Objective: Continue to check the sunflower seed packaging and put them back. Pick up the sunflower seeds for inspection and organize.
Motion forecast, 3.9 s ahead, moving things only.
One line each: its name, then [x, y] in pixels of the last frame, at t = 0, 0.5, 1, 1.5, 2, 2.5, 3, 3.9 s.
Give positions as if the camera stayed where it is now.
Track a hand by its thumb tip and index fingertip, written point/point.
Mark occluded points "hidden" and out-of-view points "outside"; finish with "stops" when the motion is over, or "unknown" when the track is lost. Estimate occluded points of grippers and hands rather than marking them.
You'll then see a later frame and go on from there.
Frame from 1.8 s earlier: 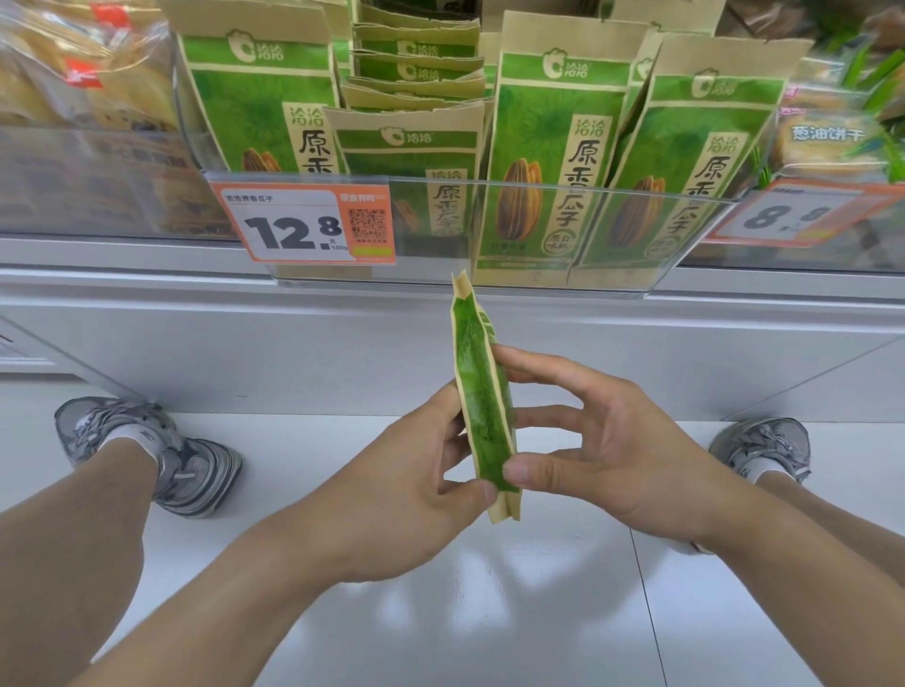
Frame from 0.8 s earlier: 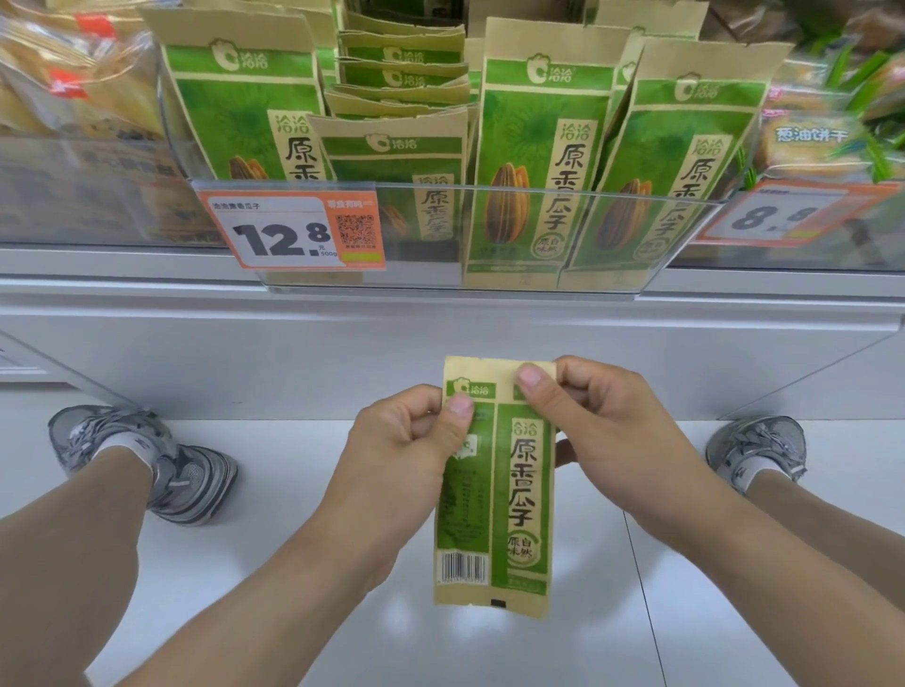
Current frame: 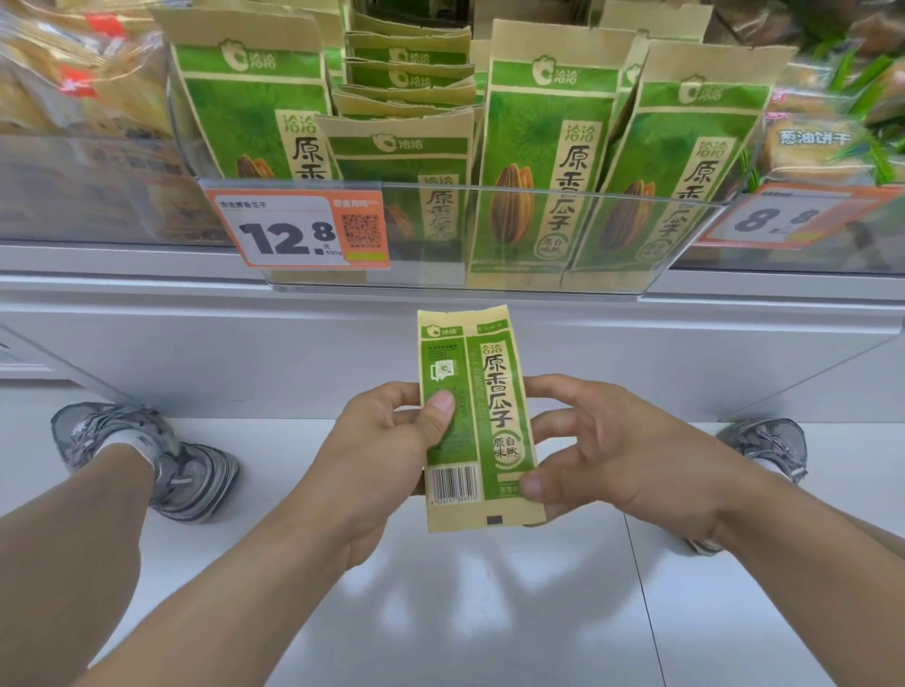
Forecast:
green sunflower seed packet: [477, 418] [470, 410] [474, 406] [557, 296] outside outside outside hidden
left hand: [450, 394]/[462, 402] [495, 404]/[464, 345] [488, 395]/[481, 396] [603, 371]/[509, 266] [437, 125]/[402, 12] [415, 126]/[359, 39] [413, 119]/[356, 56] [415, 119]/[364, 61]
right hand: [527, 490]/[492, 403] [478, 501]/[469, 375] [508, 410]/[548, 313] [639, 352]/[626, 300] outside outside outside outside

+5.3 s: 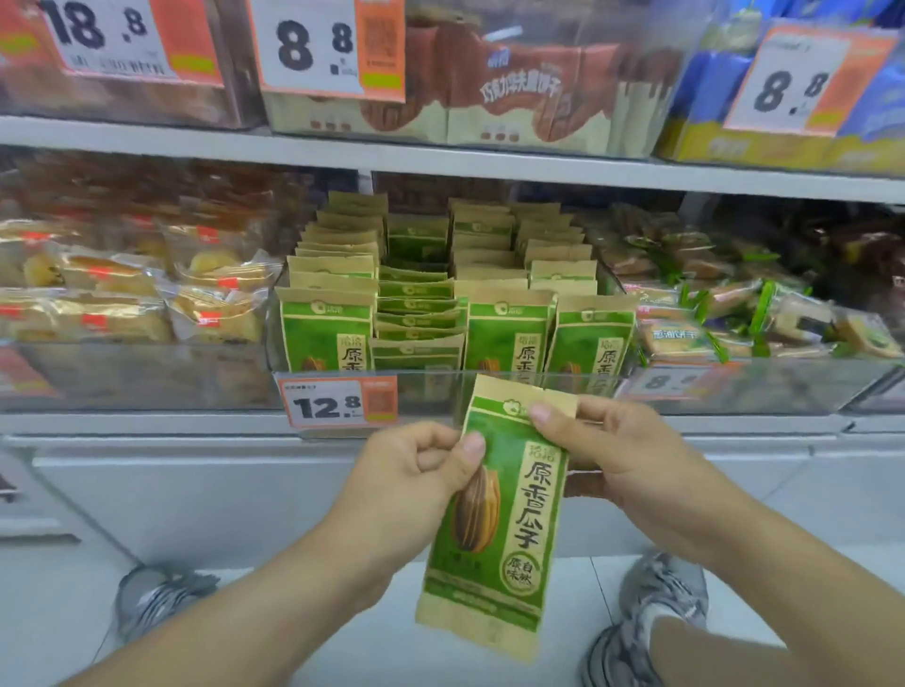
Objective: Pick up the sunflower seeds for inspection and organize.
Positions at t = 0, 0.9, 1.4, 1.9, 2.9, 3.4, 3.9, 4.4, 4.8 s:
green sunflower seed packet: [501, 513] [461, 466] [491, 489] [552, 492] [572, 458] [540, 560] [448, 552] [499, 569] [515, 571]
left hand: [478, 437]/[486, 458] [439, 453]/[445, 434] [458, 391]/[484, 424] [528, 394]/[524, 430] [550, 462]/[564, 433] [547, 437]/[576, 518] [434, 458]/[478, 508] [498, 487]/[522, 520] [497, 515]/[503, 528]
right hand: [532, 419]/[516, 429] [503, 549]/[484, 434] [523, 523]/[495, 423] [560, 399]/[504, 434] [639, 390]/[608, 412] [562, 442]/[560, 472] [458, 588]/[446, 508] [484, 587]/[503, 488] [530, 526]/[546, 486]

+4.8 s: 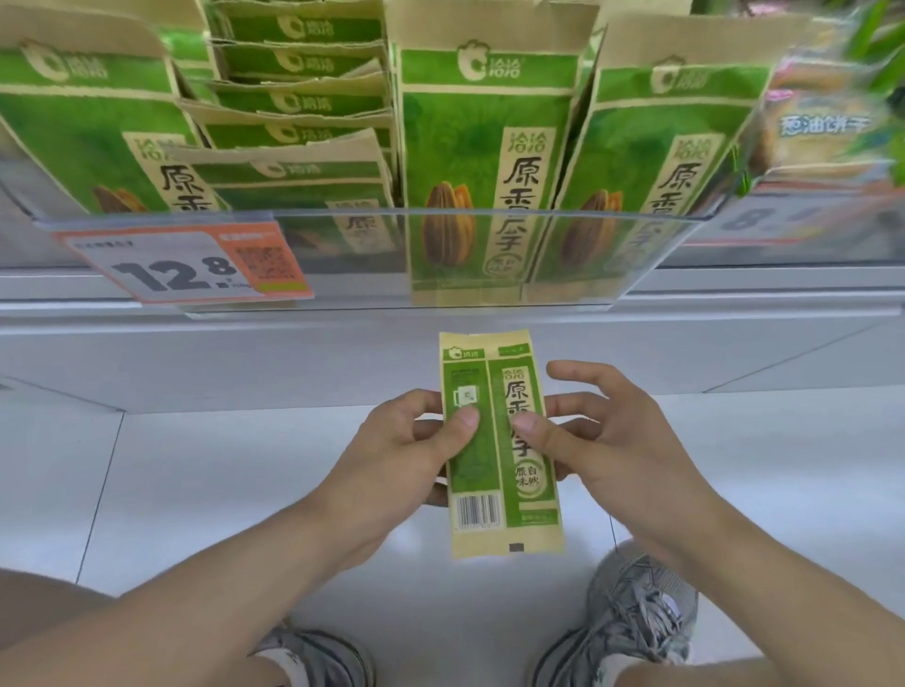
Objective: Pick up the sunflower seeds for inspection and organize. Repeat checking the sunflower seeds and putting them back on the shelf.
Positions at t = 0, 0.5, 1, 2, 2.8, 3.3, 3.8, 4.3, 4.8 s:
green sunflower seed packet: [498, 442] [471, 436] [543, 382] [373, 48] [307, 148] [328, 168] stops
green sunflower seed packet: [484, 159] [484, 159] [484, 159] [484, 159] [484, 159] [484, 159] [480, 172] [531, 397] [514, 486]
left hand: [470, 407]/[480, 416] [475, 414]/[469, 406] [487, 403]/[489, 353] [256, 167]/outside [94, 65]/outside [148, 76]/outside [186, 56]/outside [532, 326]/[531, 282] [502, 488]/[501, 468]
right hand: [513, 424]/[542, 365] [492, 434]/[500, 424] [495, 422]/[503, 359] [310, 45]/outside [228, 84]/outside [145, 15]/outside [495, 86]/[522, 81] [617, 202]/[611, 216] [533, 406]/[550, 422]

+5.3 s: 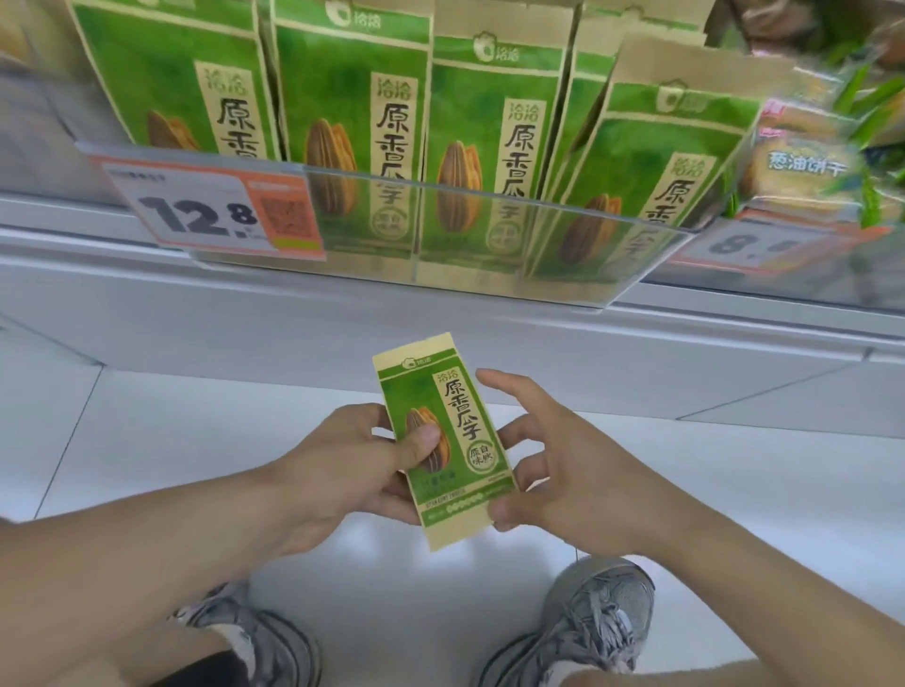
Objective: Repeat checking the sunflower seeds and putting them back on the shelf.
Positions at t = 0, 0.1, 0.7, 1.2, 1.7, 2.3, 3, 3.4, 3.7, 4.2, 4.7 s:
green sunflower seed packet: [444, 439] [442, 435] [449, 465] [461, 511] [473, 506] [474, 468] [455, 429] [459, 429] [429, 453] [437, 440] [424, 473]
left hand: [441, 431]/[436, 436] [439, 428]/[435, 430] [437, 433]/[435, 453] [437, 448]/[436, 476] [442, 438]/[439, 469] [477, 528]/[449, 541] [454, 472]/[440, 497] [453, 478]/[444, 505] [443, 441]/[449, 447] [419, 399]/[425, 358] [434, 375]/[472, 486]
right hand: [495, 510]/[465, 372] [492, 505]/[453, 368] [465, 430]/[460, 389] [467, 421]/[478, 448] [470, 413]/[470, 447] [482, 390]/[485, 424] [468, 504]/[443, 398] [480, 503]/[448, 381] [410, 545]/[443, 366] [481, 384]/[495, 399] [458, 407]/[451, 440]

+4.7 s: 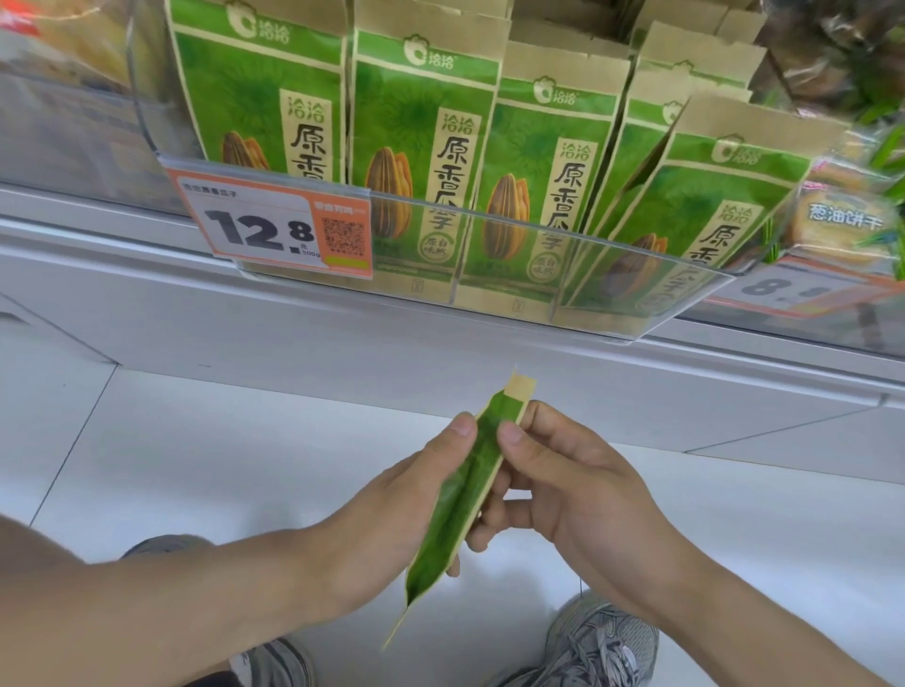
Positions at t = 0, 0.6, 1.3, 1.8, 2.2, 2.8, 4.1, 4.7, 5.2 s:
green sunflower seed packet: [464, 496] [443, 465] [448, 485] [458, 482] [469, 472] [466, 450] [469, 447] [477, 450] [475, 470]
left hand: [476, 398]/[504, 511] [431, 387]/[473, 420] [440, 407]/[479, 452] [500, 439]/[501, 417] [510, 489]/[514, 418] [479, 430]/[510, 436] [443, 415]/[451, 439] [445, 414]/[446, 394] [493, 455]/[497, 488]
right hand: [496, 431]/[484, 463] [429, 540]/[448, 443] [434, 560]/[442, 431] [446, 560]/[444, 448] [470, 533]/[455, 446] [466, 578]/[480, 383] [521, 546]/[502, 383] [508, 519]/[502, 398] [525, 458]/[529, 396]

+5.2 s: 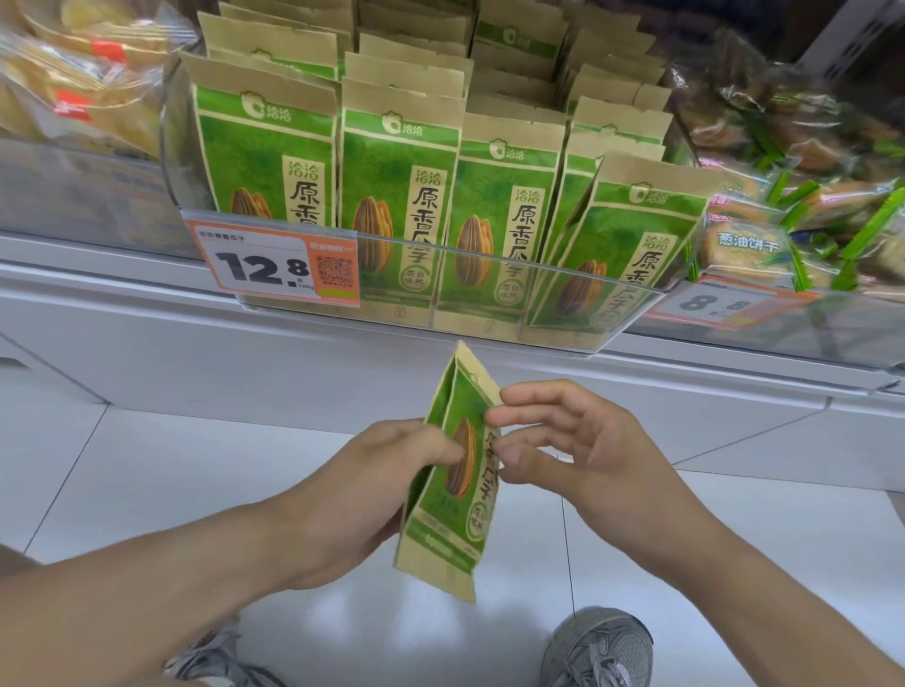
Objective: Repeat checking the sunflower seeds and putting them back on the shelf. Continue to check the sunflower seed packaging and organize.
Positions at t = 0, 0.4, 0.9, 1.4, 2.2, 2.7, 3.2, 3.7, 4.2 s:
green sunflower seed packet: [455, 472] [507, 399] [747, 157] [511, 233] [504, 237] [512, 217] [524, 188] stops
green sunflower seed packet: [496, 229] [496, 229] [496, 229] [496, 229] [535, 147] [530, 237] [525, 324] [521, 408] [526, 391]
left hand: [470, 456]/[475, 487] [515, 420]/[503, 386] [417, 141]/[430, 98] [496, 219]/[487, 99] [458, 191]/[476, 183] unknown
right hand: [500, 459]/[501, 404] [552, 428]/[562, 341] [802, 198]/[822, 161] [557, 190]/[552, 148] [570, 67]/[566, 62] unknown

